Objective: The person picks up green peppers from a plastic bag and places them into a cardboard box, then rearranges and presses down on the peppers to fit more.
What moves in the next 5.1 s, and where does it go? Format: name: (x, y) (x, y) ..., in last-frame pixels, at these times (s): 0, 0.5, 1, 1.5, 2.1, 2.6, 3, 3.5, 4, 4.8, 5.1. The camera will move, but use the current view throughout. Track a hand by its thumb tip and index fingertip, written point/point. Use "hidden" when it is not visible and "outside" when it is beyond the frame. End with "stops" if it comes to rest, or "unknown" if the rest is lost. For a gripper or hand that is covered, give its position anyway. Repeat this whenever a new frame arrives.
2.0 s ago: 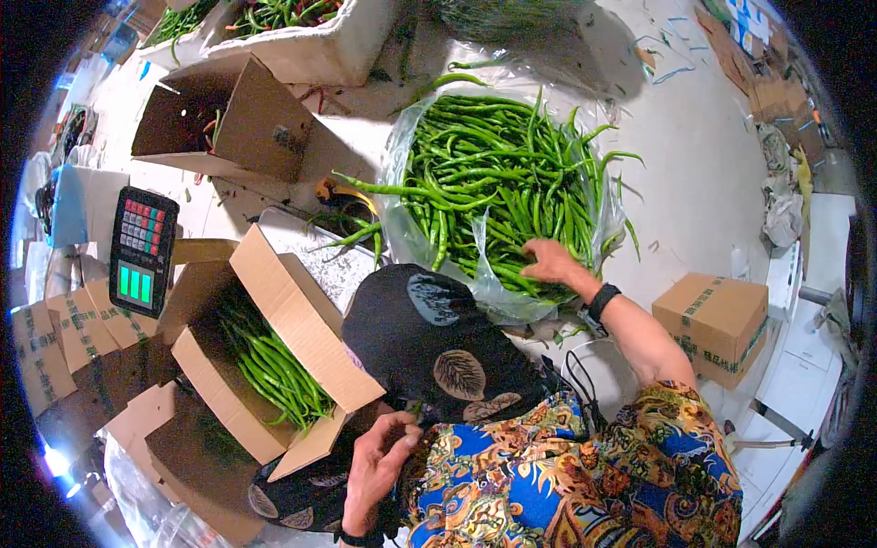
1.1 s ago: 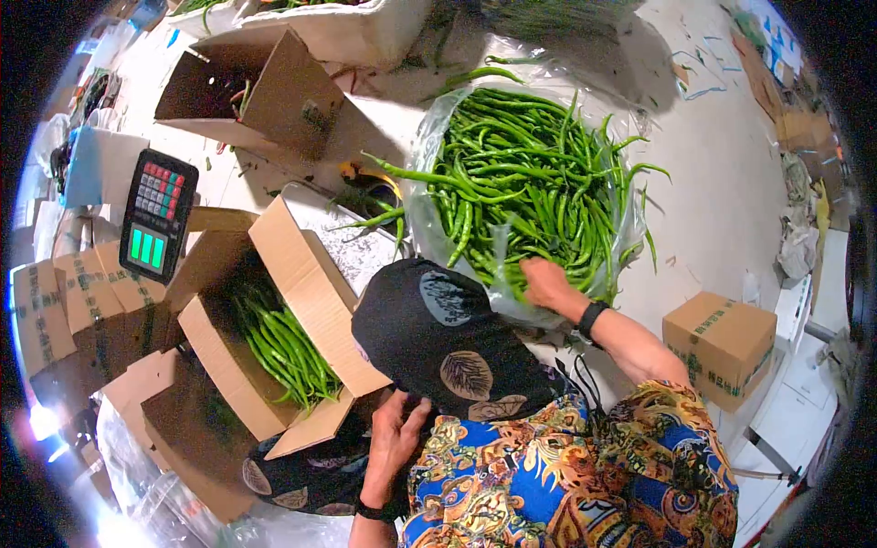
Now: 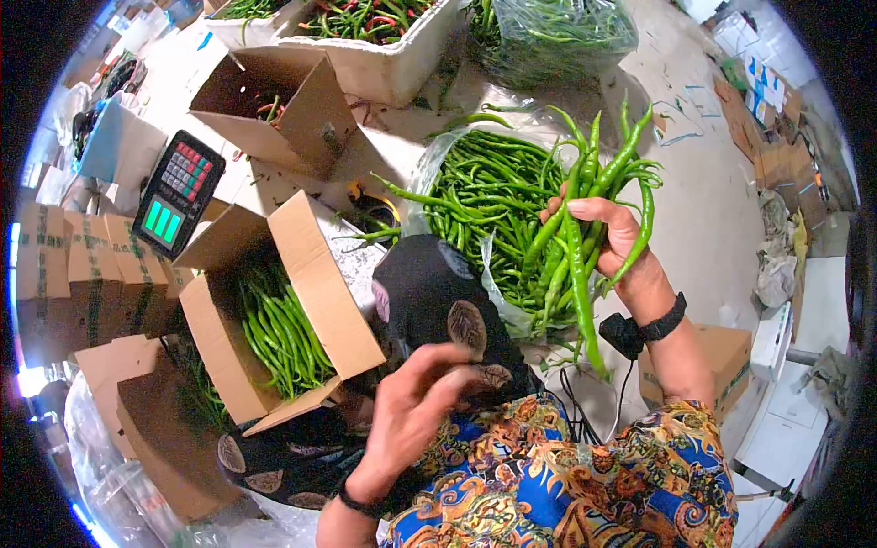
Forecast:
bunch of green peppers: (589, 212) (547, 246) (556, 257) (514, 260) (484, 188) (445, 296) (416, 315) (421, 319) (412, 316) (399, 319) (405, 314)
long green pepper with hooked tip: (577, 267) (493, 276) (447, 285) (225, 292) (224, 300) stops
curved green pepper: hidden hidden hidden (476, 243) (442, 331) (261, 308) (270, 320) stops
long green pepper: hidden hidden hidden hidden hidden hidden (382, 327) (301, 351) (305, 336) (257, 303) (337, 311)
slender green pepper: hidden hidden hidden hidden hidden hidden hidden (325, 332) (303, 301) (313, 319) (386, 327)
left hand: (463, 373)/(466, 354) (497, 336)/(508, 328) (434, 357)/(454, 332) (311, 401)/(267, 379) (425, 375)/(423, 335) (257, 346)/(225, 323) (403, 372)/(387, 329) (324, 396)/(331, 347) (326, 398)/(301, 349) (300, 395)/(264, 345) (354, 397)/(344, 344)
right hand: (576, 208)/(557, 194) (526, 220)/(514, 210) (541, 235)/(520, 214) (516, 179)/(489, 187) (497, 115)/(481, 122) (422, 265)/(396, 239) (392, 333)/(375, 291) (407, 332)/(374, 269) (411, 332)/(375, 284) (392, 337)/(364, 307) (397, 352)/(372, 315)

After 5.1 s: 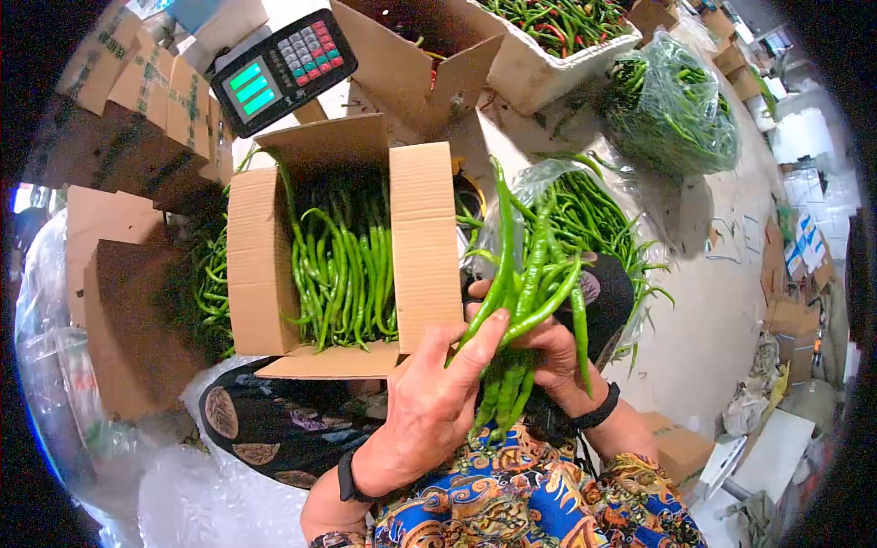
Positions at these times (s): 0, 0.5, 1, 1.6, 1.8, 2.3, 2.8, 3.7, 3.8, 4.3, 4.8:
bunch of green peppers: (528, 308) (508, 320) (495, 311) (501, 304) (502, 296) (548, 277) (575, 293) (557, 317) (551, 318) (521, 311) (493, 299)
long green pepper: (499, 281) (473, 257) (311, 248) (320, 252) (328, 228) (464, 325) (483, 359) (466, 393) (447, 382) (319, 269) hidden
slender green pepper: (537, 315) (514, 305) (329, 244) (341, 272) (333, 266) (344, 243) (344, 243) (344, 243) (344, 243) (343, 237) (379, 221)
long pointed green pepper: hidden hidden (506, 263) (508, 255) (509, 252) (563, 235) (592, 255) (582, 279) (576, 279) (524, 276) (489, 280)
left hand: (461, 370)/(507, 317) (450, 355)/(475, 304) (321, 291)/(312, 246) (329, 288)/(329, 251) (330, 264)/(335, 243) (395, 373)/(406, 334) (405, 396)/(423, 355) (388, 425)/(404, 392) (386, 417)/(395, 384) (338, 227)/(325, 238) (376, 256)/(347, 210)
right hand: (516, 341)/(481, 294) (486, 359)/(460, 321) (497, 309)/(455, 280) (510, 294)/(459, 267) (498, 304)/(461, 272) (536, 262)/(523, 230) (554, 300)/(545, 257) (536, 341)/(521, 294) (533, 341)/(515, 295) (504, 306)/(484, 285) (475, 305)/(460, 268)

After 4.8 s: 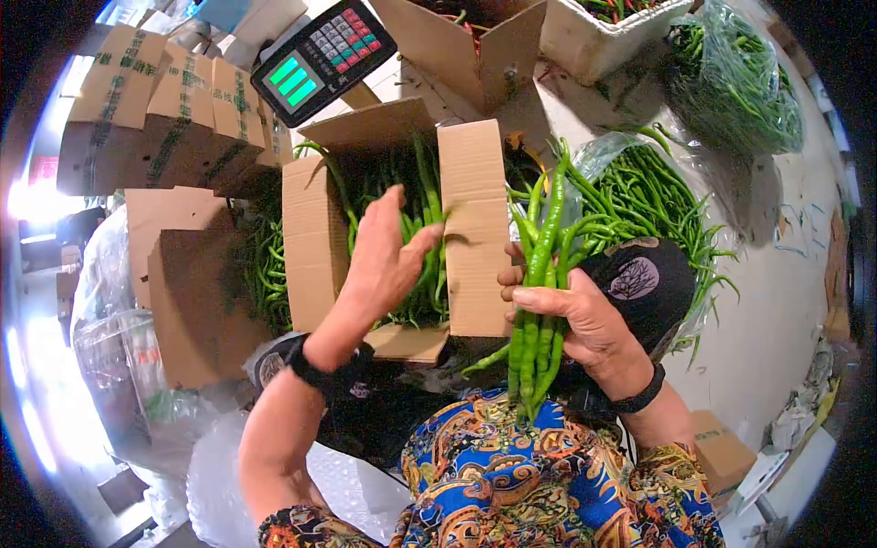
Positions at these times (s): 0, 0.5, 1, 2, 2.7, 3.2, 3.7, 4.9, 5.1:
bunch of green peppers: (541, 288) (548, 313) (568, 306) (521, 314) (526, 315) (552, 300) (564, 287) (536, 327) (543, 317)
long pointed green pepper: (539, 267) (513, 290) (415, 273) (414, 248) stops
curled green pepper: hidden hidden hidden (491, 307) (489, 315) (362, 341) (200, 349) hidden hidden
left hand: (429, 237)/(399, 192) (521, 334)/(520, 310) (409, 291)/(416, 265) (534, 343)/(530, 316) (525, 361)/(535, 330) (394, 342)/(408, 325) (178, 366)/(183, 350) (485, 380)/(507, 334) (492, 378)/(509, 335)
right hand: (520, 295)/(511, 252) (537, 313)/(527, 269) (567, 286)/(541, 255) (523, 302)/(505, 267) (509, 345)/(501, 302) (538, 295)/(530, 276) (569, 261)/(555, 243) (538, 336)/(503, 284) (543, 321)/(511, 288)

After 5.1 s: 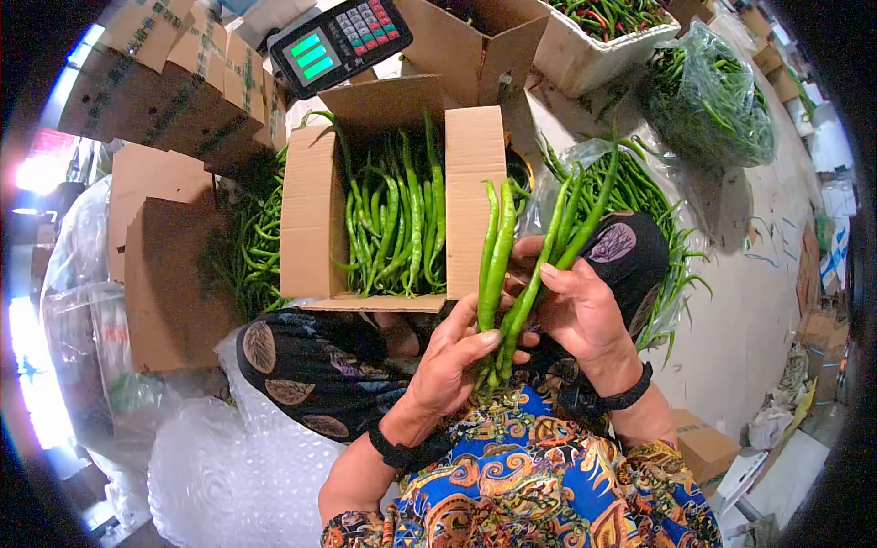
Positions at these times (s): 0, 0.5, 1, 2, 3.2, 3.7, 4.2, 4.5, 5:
bunch of green peppers: (548, 267) (534, 270) (520, 268) (408, 211) hidden hidden hidden hidden hidden
pair of green peppers: (495, 267) (502, 271) (483, 257) (390, 183) (362, 144) (364, 189) (326, 147) (315, 151) (378, 168)
left hand: (498, 331)/(510, 293) (510, 330)/(515, 294) (494, 306)/(503, 275) (406, 232)/(387, 221) (368, 184)/(364, 172) (391, 222)/(378, 204) (322, 182)/(313, 145) (315, 196)/(298, 159) (405, 231)/(403, 180)
right hand: (549, 267)/(516, 242) (528, 251)/(515, 228) (510, 246)/(492, 226) (427, 241)/(422, 213) (395, 223)/(391, 217) (382, 189)/(377, 178) (398, 211)/(398, 195) (401, 197)/(415, 198) (410, 212)/(418, 200)

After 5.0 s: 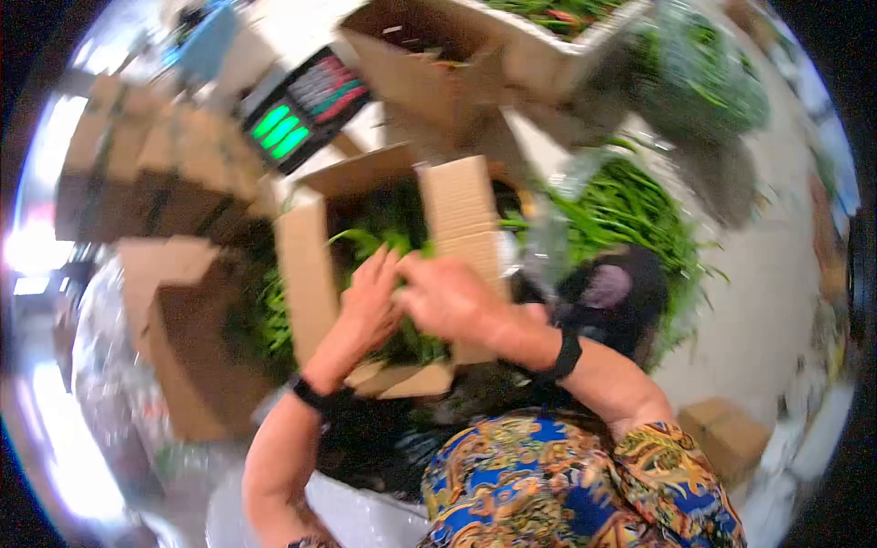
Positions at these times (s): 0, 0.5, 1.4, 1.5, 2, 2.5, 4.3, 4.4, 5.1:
left hand: (406, 299)/(395, 251) (423, 319)/(428, 275) (549, 369)/(550, 339) (546, 373)/(547, 345) (532, 384)/(531, 358) (528, 381)/(523, 359) (485, 385)/(482, 367) (467, 411)/(466, 394) (498, 362)/(492, 343)
right hand: (403, 293)/(410, 277) (682, 295)/(680, 298) (653, 291)/(673, 296) (653, 299)/(674, 305) (648, 302)/(665, 302) (643, 301)/(658, 296) (627, 194)/(630, 176) (626, 192)/(632, 176) (622, 184)/(628, 162)

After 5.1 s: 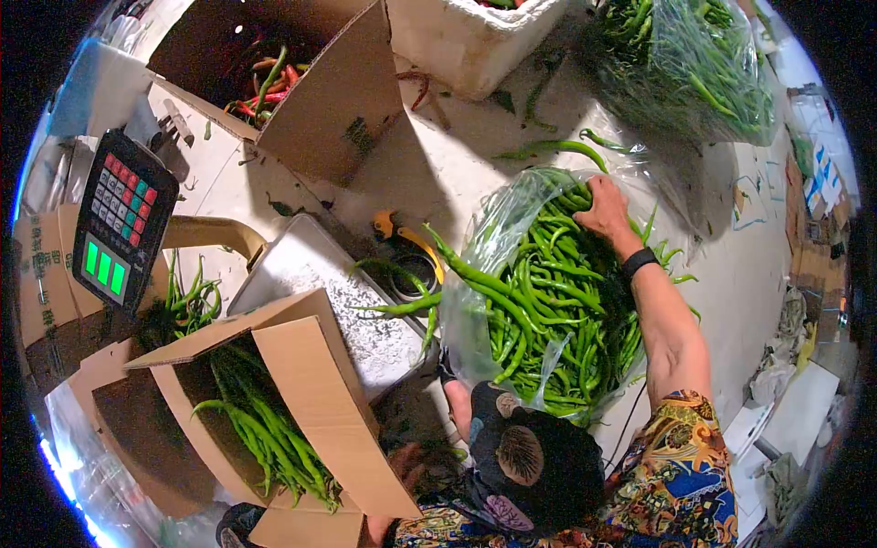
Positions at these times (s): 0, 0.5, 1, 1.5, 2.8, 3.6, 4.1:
bunch of green peppers: (575, 203) (579, 210) (579, 226) (776, 335) outside outside outside
left hand: (422, 468)/(413, 446) (422, 464)/(412, 443) (420, 474)/(413, 452) (452, 523)/(446, 499) outside outside outside
right hand: (579, 213)/(589, 181) (596, 232)/(595, 202) (604, 232)/(605, 210) (806, 322)/(811, 308) outside outside/(455, 543) outside

